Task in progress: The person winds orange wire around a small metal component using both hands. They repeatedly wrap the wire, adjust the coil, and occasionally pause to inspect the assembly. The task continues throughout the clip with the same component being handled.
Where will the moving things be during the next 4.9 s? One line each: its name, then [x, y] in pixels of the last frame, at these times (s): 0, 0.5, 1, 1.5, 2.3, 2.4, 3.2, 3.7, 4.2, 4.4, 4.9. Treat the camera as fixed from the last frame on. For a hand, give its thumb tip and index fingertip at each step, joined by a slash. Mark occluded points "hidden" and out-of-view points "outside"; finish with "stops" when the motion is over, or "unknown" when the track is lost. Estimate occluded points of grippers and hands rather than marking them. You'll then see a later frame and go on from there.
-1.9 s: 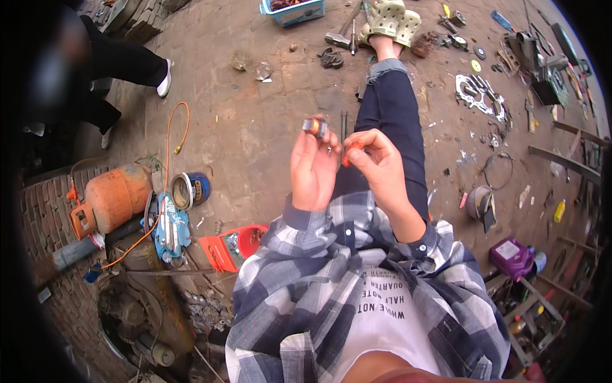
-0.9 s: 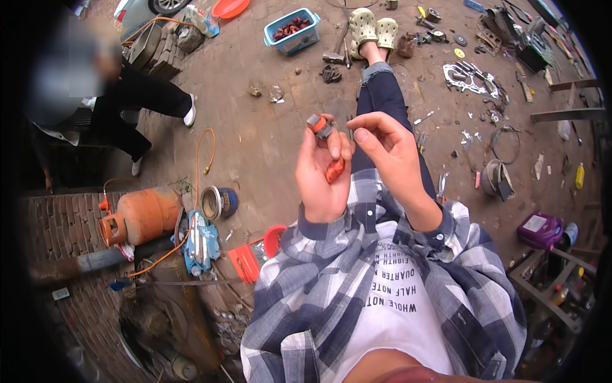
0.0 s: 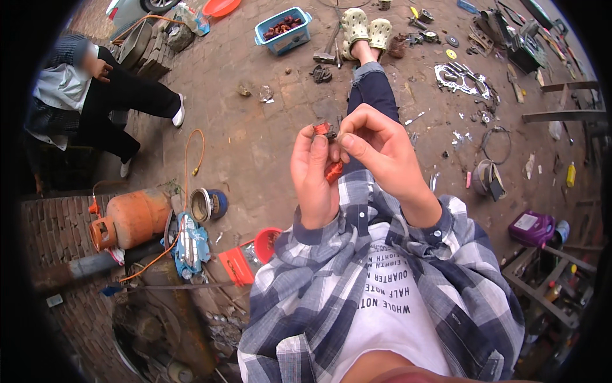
small metal core with copper winding: [324, 131] [331, 142] [332, 144] [332, 142] [290, 147] [286, 142] [300, 154] [298, 157] [296, 155] [293, 155] [303, 155]
small wad of orange copper wire: [334, 172] [328, 173] [322, 175] [320, 173] [295, 185] [290, 182] [307, 189] hidden hidden hidden [291, 187]
left hand: [318, 139]/[322, 127] [342, 151]/[325, 132] [339, 155]/[326, 133] [339, 153]/[320, 132] [289, 155]/[295, 136] [267, 148]/[293, 135] [297, 165]/[295, 146] [311, 171]/[288, 142] [309, 171]/[285, 144] [307, 165]/[281, 143] [314, 166]/[292, 142]
right hand: [343, 142]/[342, 140] [343, 132]/[345, 126] [341, 125]/[350, 125] [345, 149]/[350, 148] [328, 185]/[333, 176] [308, 288]/[299, 285] [331, 155]/[326, 138] [325, 159]/[331, 149] [325, 154]/[328, 145] [324, 151]/[325, 143] [327, 146]/[328, 138]

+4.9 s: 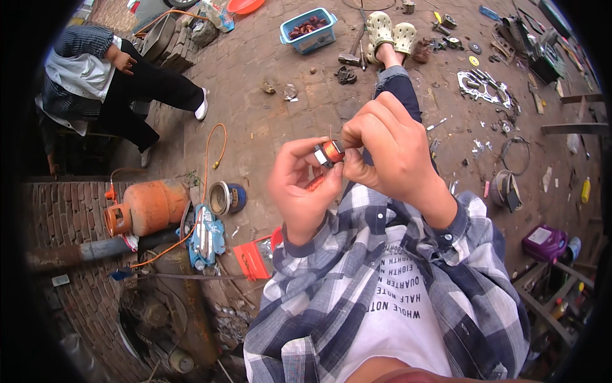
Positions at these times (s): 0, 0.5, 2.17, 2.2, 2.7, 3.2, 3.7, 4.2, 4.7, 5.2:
small metal core with copper winding: [330, 152] [340, 161] [324, 146] [319, 145] [350, 166] [363, 160] [391, 185] [371, 165] [341, 143] [332, 145]
small wad of orange copper wire: [316, 183] [318, 185] [316, 174] [313, 174] [337, 198] [344, 200] [351, 201] [358, 203] [347, 186] [341, 183]
left hand: [339, 163]/[319, 138] [344, 177]/[338, 146] [334, 154]/[316, 141] [330, 152]/[311, 142] [361, 173]/[337, 159] [373, 175]/[360, 148] [382, 193]/[392, 165] [347, 154]/[381, 162] [337, 151]/[344, 133] [337, 158]/[329, 131]
right hand: [353, 145]/[356, 137] [356, 140]/[366, 128] [380, 131]/[386, 128] [387, 127]/[392, 125] [370, 161]/[375, 154] [390, 178]/[393, 172] [401, 176]/[394, 166] [392, 148]/[388, 152] [373, 163]/[382, 142] [363, 146]/[364, 152]

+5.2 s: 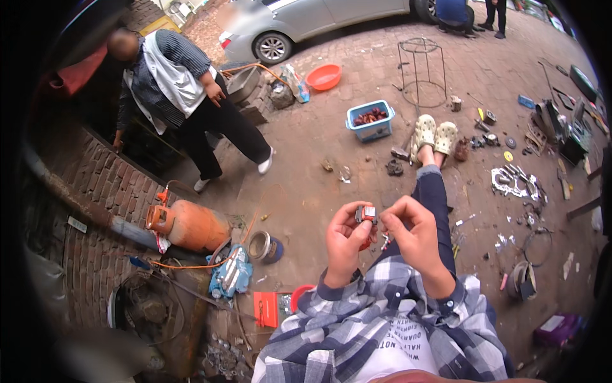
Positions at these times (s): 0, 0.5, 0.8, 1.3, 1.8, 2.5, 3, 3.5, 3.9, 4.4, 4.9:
small metal core with copper winding: [365, 214] [386, 226] [386, 222] [374, 218] [383, 223] [383, 224] [381, 224] [365, 219] [361, 217] [371, 218] [374, 219]
small wad of orange copper wire: [365, 243] [374, 255] [369, 250] [361, 242] [367, 241] [365, 243] [365, 244] [358, 254] [352, 253] [362, 255] [371, 255]
left hand: [366, 224]/[366, 205] [370, 227]/[395, 219] [388, 234]/[388, 210] [378, 227]/[367, 206] [383, 231]/[378, 211] [383, 232]/[380, 214] [377, 232]/[375, 214] [360, 227]/[369, 209] [348, 220]/[364, 210] [367, 223]/[376, 206] [375, 228]/[373, 205]
right hand: [386, 217]/[386, 222] [412, 210]/[410, 216] [413, 203]/[409, 207] [388, 227]/[395, 214] [396, 219]/[393, 219] [392, 218]/[395, 215] [393, 215]/[395, 215] [392, 225]/[396, 205] [382, 222]/[380, 209] [383, 222]/[388, 220] [392, 221]/[387, 224]

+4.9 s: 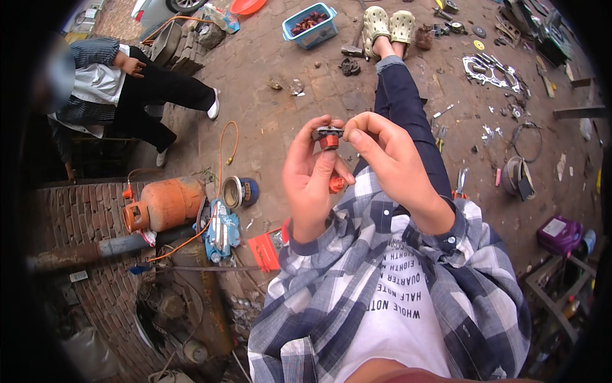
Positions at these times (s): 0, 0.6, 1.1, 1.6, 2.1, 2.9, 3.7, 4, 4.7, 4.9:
left hand: [332, 150]/[323, 119] [322, 145]/[307, 115] [339, 147]/[331, 120] [329, 137]/[329, 117] [332, 141]/[321, 116] [342, 143]/[330, 119] [334, 145]/[318, 123] [332, 146]/[318, 123] [334, 149]/[315, 127] [334, 150]/[313, 127]
right hand: [352, 135]/[348, 140] [338, 148]/[335, 132] [355, 127]/[353, 122] [351, 120]/[354, 109] [348, 133]/[346, 122] [358, 124]/[354, 129] [355, 133]/[357, 124] [355, 131]/[351, 121] [355, 133]/[358, 124] [360, 130]/[362, 122]

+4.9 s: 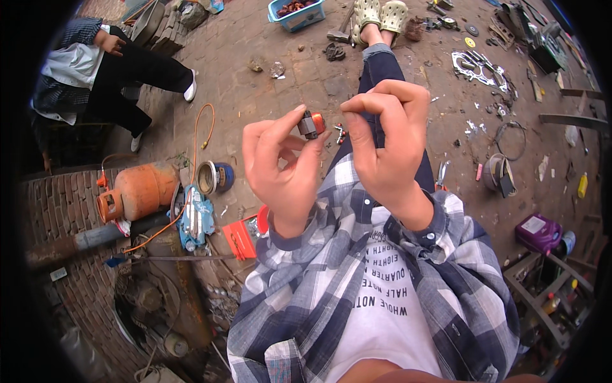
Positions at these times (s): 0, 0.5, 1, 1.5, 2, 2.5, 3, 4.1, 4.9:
small metal core with copper winding: [312, 124] [309, 125] [315, 125] [318, 131] [315, 128] [319, 131] [331, 138] [319, 130] [300, 115]
small wad of orange copper wire: hidden hidden hidden [309, 187] [304, 183] [314, 179] [317, 187] hidden [300, 166]
left hand: [319, 135]/[298, 109] [314, 134]/[296, 109] [322, 137]/[304, 109] [313, 144]/[322, 111] [294, 135]/[317, 115] [310, 138]/[314, 114] [323, 149]/[333, 121] [327, 143]/[301, 115] [273, 117]/[308, 107]
right hand: [350, 115]/[354, 106] [344, 125]/[340, 112] [339, 130]/[343, 121] [352, 135]/[348, 108] [338, 143]/[342, 137] [356, 136]/[360, 118] [346, 127]/[344, 126] [353, 131]/[353, 122] [324, 242]/[314, 236]

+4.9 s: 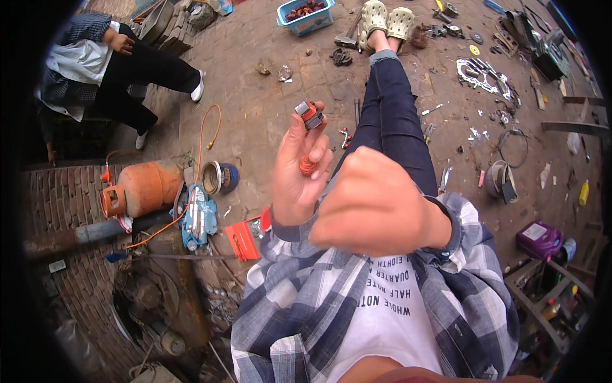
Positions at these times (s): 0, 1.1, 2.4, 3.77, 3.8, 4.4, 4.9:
small metal core with copper winding: [310, 115] [321, 111] [333, 125] [319, 117] [321, 117] [321, 118] [320, 143]
small wad of orange copper wire: [308, 165] [324, 164] [328, 173] [314, 165] [314, 166] [323, 165] [308, 177]
left hand: [284, 116]/[318, 108] [303, 116]/[323, 93] [332, 139]/[322, 106] [311, 125]/[312, 103] [313, 126]/[313, 103] [318, 127]/[313, 104] [296, 146]/[332, 120]
right hand: [332, 236]/[322, 229] [337, 119]/[335, 102] [352, 112]/[358, 105] [365, 112]/[361, 110] [364, 110]/[360, 107] [349, 124]/[348, 115] [386, 90]/[384, 91]

